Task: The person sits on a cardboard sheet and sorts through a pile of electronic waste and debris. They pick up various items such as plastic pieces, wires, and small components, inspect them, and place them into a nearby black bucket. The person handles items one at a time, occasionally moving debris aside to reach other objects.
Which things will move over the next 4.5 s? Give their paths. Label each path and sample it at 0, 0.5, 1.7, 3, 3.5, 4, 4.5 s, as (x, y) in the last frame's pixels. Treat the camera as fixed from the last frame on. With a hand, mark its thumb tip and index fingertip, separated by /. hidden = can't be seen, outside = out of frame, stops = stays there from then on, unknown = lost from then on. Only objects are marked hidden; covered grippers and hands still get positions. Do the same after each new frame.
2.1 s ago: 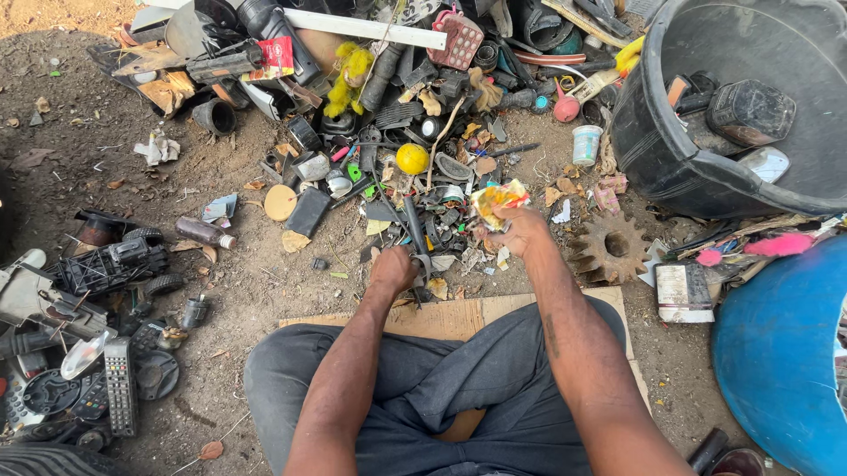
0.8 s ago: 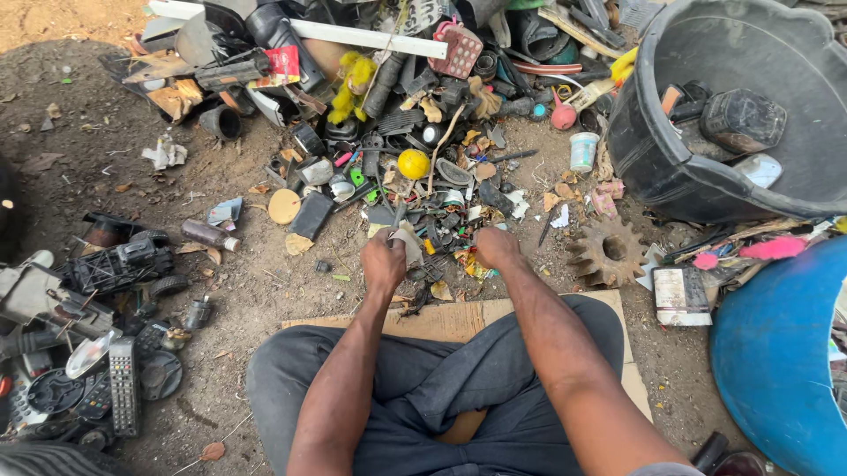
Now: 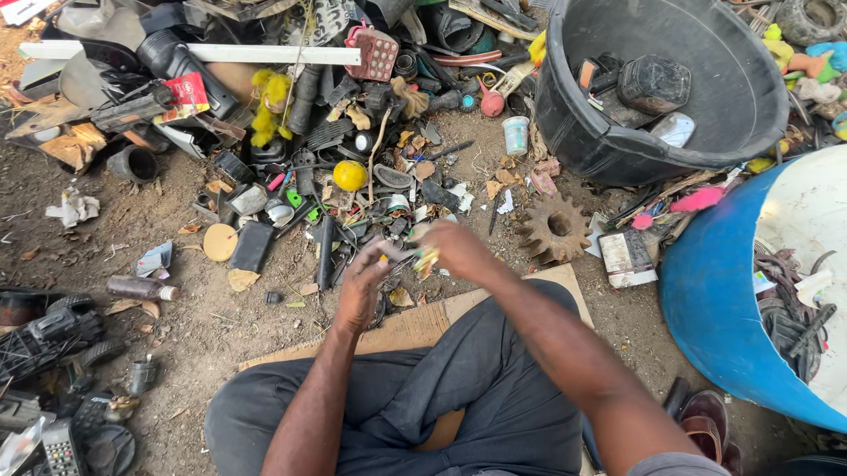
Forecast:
crumpled red and yellow wrapper: (426, 259) hidden (567, 218) stops
thin white wire: hidden (508, 233) (452, 256) (452, 256) (388, 262) (326, 268) (391, 250)
flat grey scrap: (394, 250) hidden (538, 221) stops
left hand: (382, 263)/(384, 245) (386, 261)/(383, 254) (394, 269)/(388, 263) (383, 265)/(375, 254) (348, 282)/(344, 288) (235, 285)/(219, 273) (321, 262)/(330, 258)
right hand: (429, 247)/(422, 251) (578, 216)/(587, 214) (484, 217)/(484, 211) (735, 242)/(734, 228) (397, 228)/(398, 242) (388, 270)/(392, 267) (411, 269)/(399, 256)

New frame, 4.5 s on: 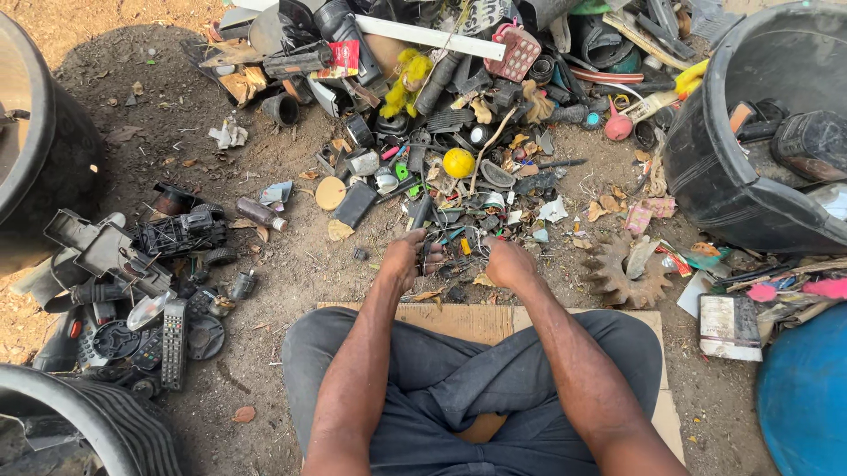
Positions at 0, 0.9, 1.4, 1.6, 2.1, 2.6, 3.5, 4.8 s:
black plastic tube: (420, 216) (420, 216) (420, 216) (420, 216) (420, 216) (420, 216) (420, 216) (424, 235)
thin white wire: (476, 241) (561, 234) (715, 286) (798, 314) (500, 225) hidden hidden hidden
left hand: (418, 231)/(425, 230) (442, 231)/(446, 238) (447, 247)/(442, 254) (439, 256)/(438, 255) (425, 246)/(423, 251) (449, 251)/(447, 253) (460, 279)/(451, 256) (458, 260)/(449, 222)
right hand: (497, 262)/(488, 247) (655, 218)/(678, 204) (833, 392)/outside (636, 293)/(637, 284) (471, 260)/(466, 258) (465, 241)/(461, 243) unknown

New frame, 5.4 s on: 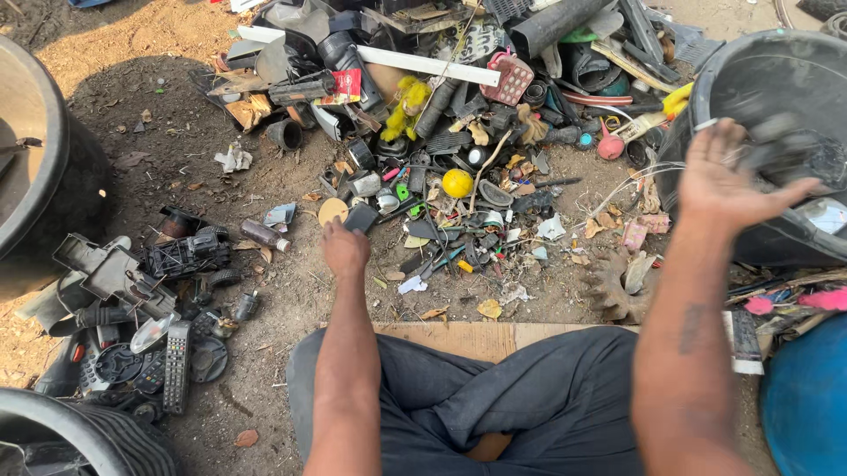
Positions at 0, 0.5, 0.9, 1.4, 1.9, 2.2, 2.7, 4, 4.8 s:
flat black rectangular case: (360, 219) (432, 245) (458, 274) (431, 259) (435, 278) (440, 259) (440, 275) (463, 297) (475, 286)
round tan disc: (332, 212) (332, 212) (324, 212) (415, 250) (424, 271) (428, 267) (437, 266) (451, 290) (461, 287)
thin white wire: (633, 182) (745, 177) stops
round white cap: (388, 202) (388, 202) (388, 202) (388, 202) (388, 202) (388, 202) (381, 203) hidden (473, 261)
white paper square: hidden hidden hidden hidden hidden hidden (359, 202) (407, 264) (595, 235)
left hand: (351, 230)/(331, 217) (412, 255)/(416, 243) (337, 224)/(314, 203) (389, 250)/(394, 244) (337, 228)/(329, 236) (387, 250)/(383, 262) (381, 223)/(382, 206) (395, 259)/(399, 254) (396, 252)/(379, 238)
right hand: (783, 182)/(744, 148) (442, 268)/(454, 234) (459, 284)/(455, 279) (432, 279)/(430, 270) (444, 288)/(432, 254) (441, 270)/(432, 267) (448, 287)/(441, 265) (454, 291)/(435, 245) (468, 286)/(457, 252)

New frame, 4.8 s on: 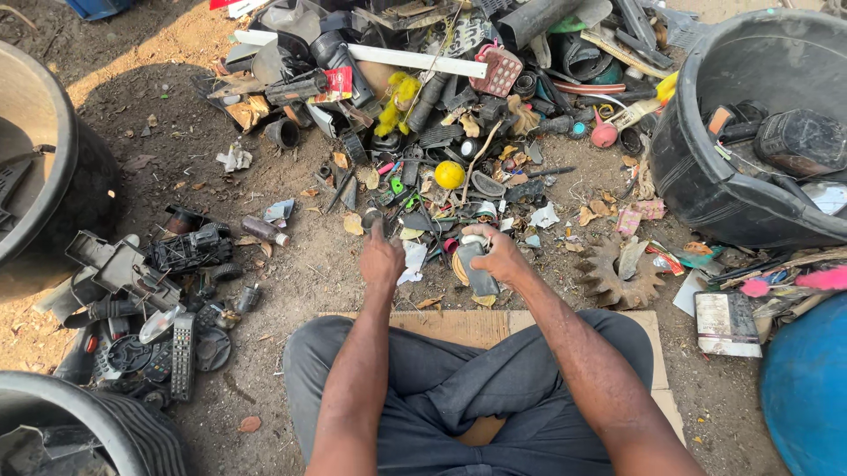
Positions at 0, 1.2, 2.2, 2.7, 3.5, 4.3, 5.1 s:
small dark pink cap: (455, 245) (455, 245) (455, 245) (455, 245) (435, 253) hidden hidden
thin teal stick: hidden hidden hidden hidden hidden (398, 232) (423, 252)
left hand: (402, 238)/(385, 226) (412, 237)/(414, 241) (408, 258)/(404, 251) (410, 227)/(409, 219) (397, 245)/(388, 248) (376, 220)/(379, 223) (416, 225)/(417, 230)
right hand: (471, 269)/(460, 236) (743, 306)/(780, 288) (493, 253)/(496, 234) (474, 240)/(477, 232) (456, 259)/(451, 253) (438, 245)/(442, 245) (449, 243)/(448, 242)

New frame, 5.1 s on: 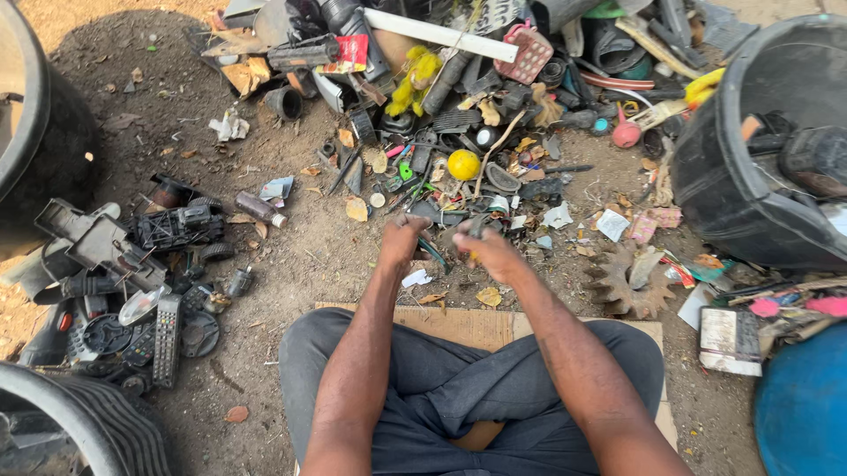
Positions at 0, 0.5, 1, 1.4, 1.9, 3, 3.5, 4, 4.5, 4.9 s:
small yellow plastic piece: (472, 257) (463, 281) (473, 276) (548, 264) hidden hidden hidden hidden hidden hidden
small dark pink cap: hidden (464, 267) (477, 263) (548, 253) hidden hidden hidden hidden hidden hidden
thin teal stick: (429, 247) (456, 246) (470, 242) hidden hidden hidden hidden hidden hidden hidden
left hand: (424, 218)/(424, 224) (456, 226)/(456, 228) (458, 246)/(457, 243) (429, 233)/(432, 234) (477, 259)/(478, 259) (435, 219)/(437, 213) (387, 235)/(391, 235) (452, 230)/(454, 232) stops
right hand: (457, 239)/(456, 238) (477, 245)/(461, 254) (481, 245)/(474, 248) (576, 239)/(567, 239) (827, 349)/(808, 331) (517, 230)/(506, 220) (451, 249)/(455, 217) (520, 225)/(518, 219) (503, 254)/(504, 244) (511, 223)/(510, 217)

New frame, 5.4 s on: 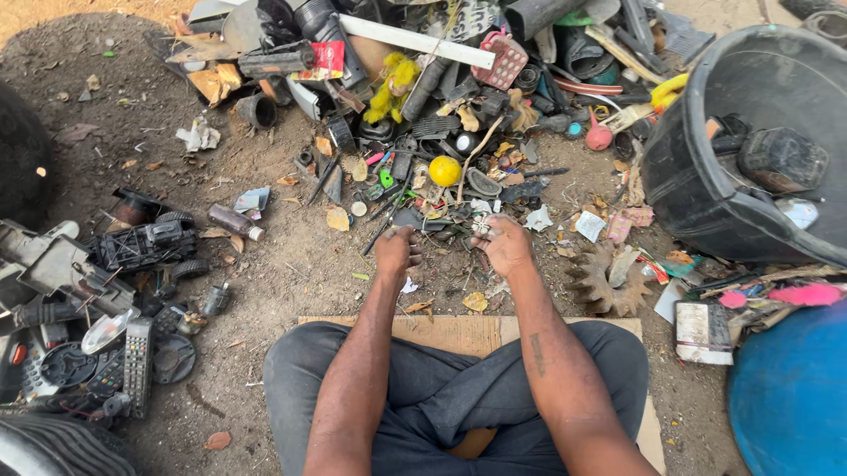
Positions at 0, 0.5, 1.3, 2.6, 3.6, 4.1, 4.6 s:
small white gear: (480, 226) (469, 247) (450, 282) (456, 273) (550, 271) hidden hidden
left hand: (409, 228)/(413, 234) (415, 246)/(415, 251) (418, 238)/(421, 250) (270, 234)/(281, 237) (363, 231)/(376, 230) (382, 240)/(388, 237) (419, 249)/(420, 246)
right hand: (488, 221)/(485, 220) (466, 243)/(482, 233) (446, 255)/(440, 256) (466, 241)/(444, 241) (562, 250)/(563, 257) outside (520, 265)/(525, 266)

